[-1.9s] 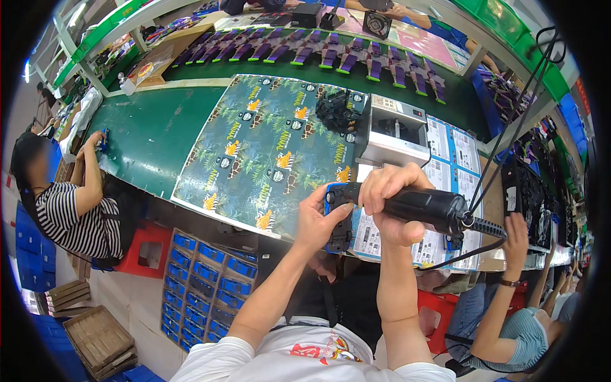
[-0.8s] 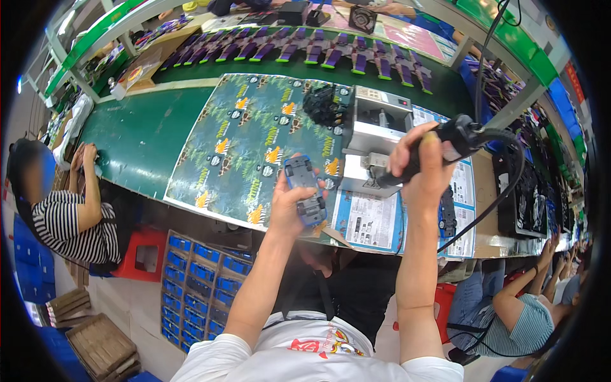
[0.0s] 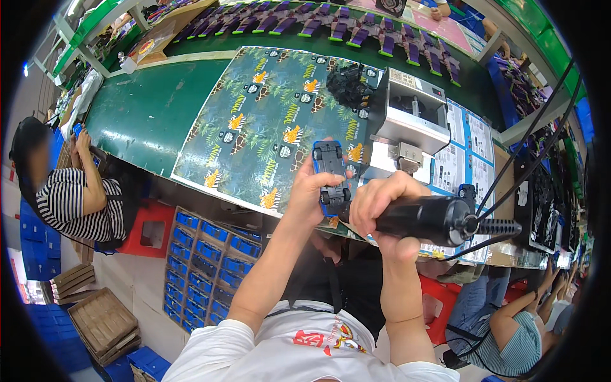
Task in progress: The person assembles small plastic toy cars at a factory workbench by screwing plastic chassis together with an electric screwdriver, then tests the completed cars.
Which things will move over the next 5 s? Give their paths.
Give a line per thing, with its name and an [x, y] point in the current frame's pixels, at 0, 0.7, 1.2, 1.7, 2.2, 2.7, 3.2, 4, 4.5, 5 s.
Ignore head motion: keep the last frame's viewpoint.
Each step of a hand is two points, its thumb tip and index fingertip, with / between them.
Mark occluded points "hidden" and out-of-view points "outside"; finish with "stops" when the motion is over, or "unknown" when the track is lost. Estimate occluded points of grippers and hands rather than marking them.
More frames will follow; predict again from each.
black electric screwdriver: [411, 217] [404, 223] [467, 242] [456, 244] [468, 274] [479, 268] [489, 263] [465, 174] [462, 185] [431, 182]
blue toy car: [331, 179] [329, 179] [317, 166] [219, 128] [95, 113] stops
blue toy car: [467, 198] [467, 198] [467, 198] [467, 198] [467, 198] [467, 200] [364, 220] [346, 180] [333, 190] [334, 190]
left hand: [339, 179]/[331, 142] [334, 181]/[335, 154] [299, 131]/[326, 138] [229, 155]/[223, 108] [373, 249]/[377, 231] [471, 210]/[457, 169] [386, 192]/[378, 181] [355, 180]/[354, 175] [356, 186]/[355, 176] unknown
right hand: [411, 267]/[379, 206] [397, 271]/[368, 214] [490, 286]/[465, 225] [483, 268]/[456, 228] [478, 315]/[461, 262] [504, 294]/[500, 274] [531, 288]/[522, 262] [493, 189]/[465, 151] [531, 216]/[476, 162] [494, 226]/[439, 160]

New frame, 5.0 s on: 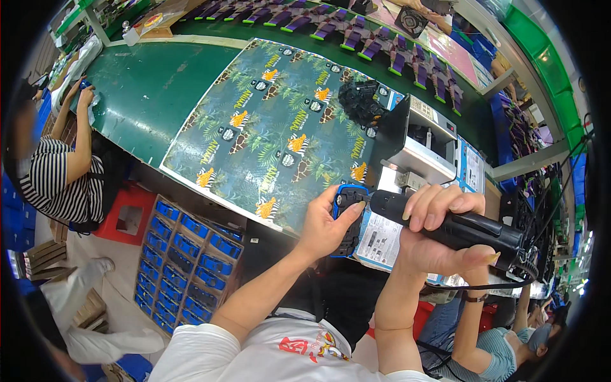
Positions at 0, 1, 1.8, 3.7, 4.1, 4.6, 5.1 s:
black electric screwdriver: [447, 224] [501, 184] [472, 195] [501, 209] [497, 215] [477, 210] [458, 237]
blue toy car: [354, 218] [358, 219] [361, 217] [385, 173] [389, 181] [375, 207] [351, 219]
right hand: [494, 270]/[457, 205] [548, 197]/[529, 179] [471, 169]/[465, 175] [546, 222]/[528, 204] [533, 241]/[509, 208] [468, 189]/[467, 190] [496, 254]/[472, 218]

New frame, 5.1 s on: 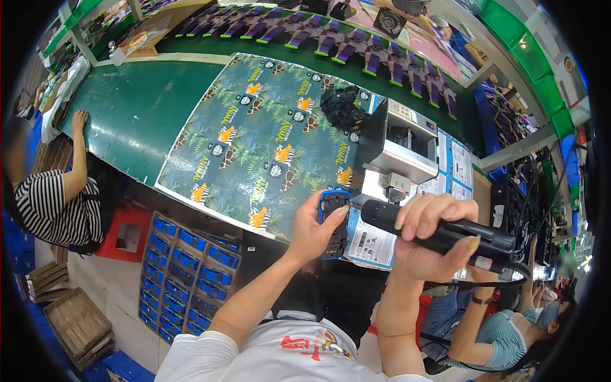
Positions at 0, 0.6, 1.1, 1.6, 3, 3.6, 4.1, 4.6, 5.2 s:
black electric screwdriver: [437, 232] [457, 226] [453, 211] [452, 222] [409, 233] [466, 241] [463, 211] [424, 236] [393, 230]
blue toy car: [333, 223] [320, 218] [353, 210] [323, 227] [335, 237] [382, 265] [358, 223] [319, 220] [307, 207]
left hand: [345, 210]/[343, 200] [344, 212]/[343, 199] [344, 212]/[342, 199] [345, 210]/[343, 199] [348, 214]/[347, 199] [352, 217]/[350, 201] [327, 203]/[313, 168] [328, 200]/[318, 168] [329, 200]/[320, 169]
right hand: [476, 246]/[450, 213] [500, 237]/[479, 206] [454, 193]/[456, 190] [500, 219]/[469, 201] [415, 252]/[402, 217] [486, 263]/[471, 220] [451, 192]/[451, 191] [470, 236]/[431, 219] [401, 236]/[381, 218]

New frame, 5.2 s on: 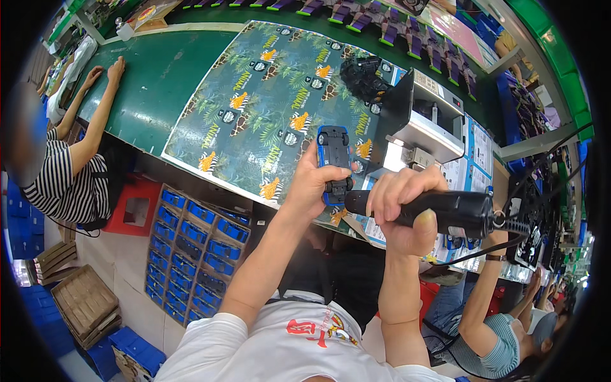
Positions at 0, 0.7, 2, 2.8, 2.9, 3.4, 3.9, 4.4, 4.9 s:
black electric screwdriver: [422, 208] [425, 216] [485, 283] [509, 297] [513, 275] [487, 178] [486, 219] [456, 214] [450, 225]
blue toy car: [335, 166] [365, 197] [62, 98] stops
blue toy car: hidden hidden [457, 216] [415, 231] [385, 212] [352, 202] [359, 212] stops
left hand: [348, 173]/[340, 140] [347, 171]/[344, 146] [402, 239]/[408, 217] [400, 234]/[401, 205] [372, 210]/[371, 185] [358, 184]/[359, 174] [371, 198]/[370, 182] [372, 202]/[373, 190] [373, 205]/[375, 191]
right hand: [432, 216]/[409, 194] [422, 229]/[403, 201] [500, 310]/[492, 276] [524, 324]/[522, 293] [531, 302]/[529, 267] [469, 143]/[472, 154] [522, 221]/[497, 194] [479, 221]/[461, 192] [457, 241]/[444, 206]

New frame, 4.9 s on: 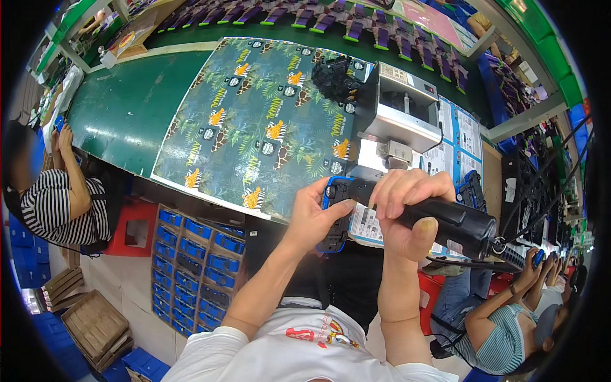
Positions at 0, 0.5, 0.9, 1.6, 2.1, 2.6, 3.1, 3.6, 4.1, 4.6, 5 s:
black electric screwdriver: [422, 215] [485, 203] [464, 171] [408, 227] [386, 246] [383, 241] [448, 246] [444, 242] [481, 301] [490, 300] [467, 269]
blue toy car: [335, 214] [302, 186] [309, 187] [300, 190] [297, 188] [291, 193] [244, 157] [99, 109] stops
blue toy car: [465, 197] [465, 197] [465, 197] [465, 197] [465, 197] [465, 197] [465, 197] [465, 197] [465, 197] [429, 229] [336, 226]
left hand: [354, 204]/[355, 189] [311, 171]/[305, 148] [313, 183]/[304, 144] [325, 185]/[315, 149] [326, 186]/[323, 149] [324, 183]/[322, 150] [310, 178]/[307, 128] [273, 183]/[266, 163] [466, 203]/[450, 182] [438, 225]/[433, 210] [336, 194]/[348, 199]
right hand: [429, 232]/[416, 196] [514, 214]/[489, 177] [439, 144]/[448, 146] [432, 238]/[401, 206] [366, 293]/[358, 237] [355, 284]/[356, 231] [476, 266]/[456, 226] [458, 249]/[446, 227] [474, 326]/[474, 295] [491, 325]/[491, 293] [482, 300]/[472, 257]

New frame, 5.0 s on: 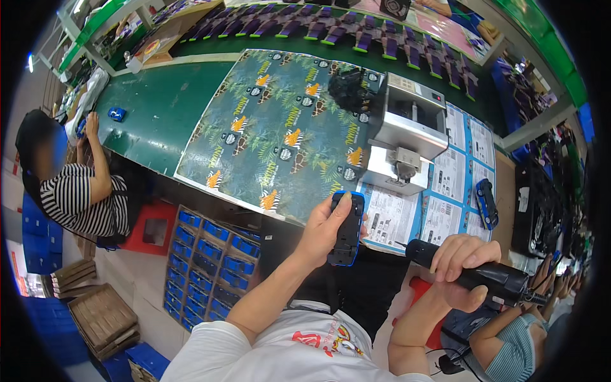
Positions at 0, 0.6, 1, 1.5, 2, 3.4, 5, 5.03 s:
black electric screwdriver: [468, 269] [478, 191] [463, 167] [438, 204] [413, 198] [466, 167] [410, 219] [416, 225]
blue toy car: [346, 228] [343, 220] [345, 222] [347, 222] [347, 225] [330, 182] [336, 187] [338, 187]
left hand: [346, 197]/[358, 204] [354, 199]/[357, 199] [360, 201]/[362, 201] [360, 205]/[362, 195] [363, 211]/[365, 198] [338, 189]/[331, 161] [328, 164]/[346, 164] [323, 159]/[346, 163]
right hand: [483, 302]/[474, 259] [497, 198]/[485, 169] [431, 146]/[444, 148] [463, 226]/[445, 183] [395, 222]/[396, 187] [448, 145]/[446, 153] [403, 239]/[388, 206] [407, 244]/[391, 207]

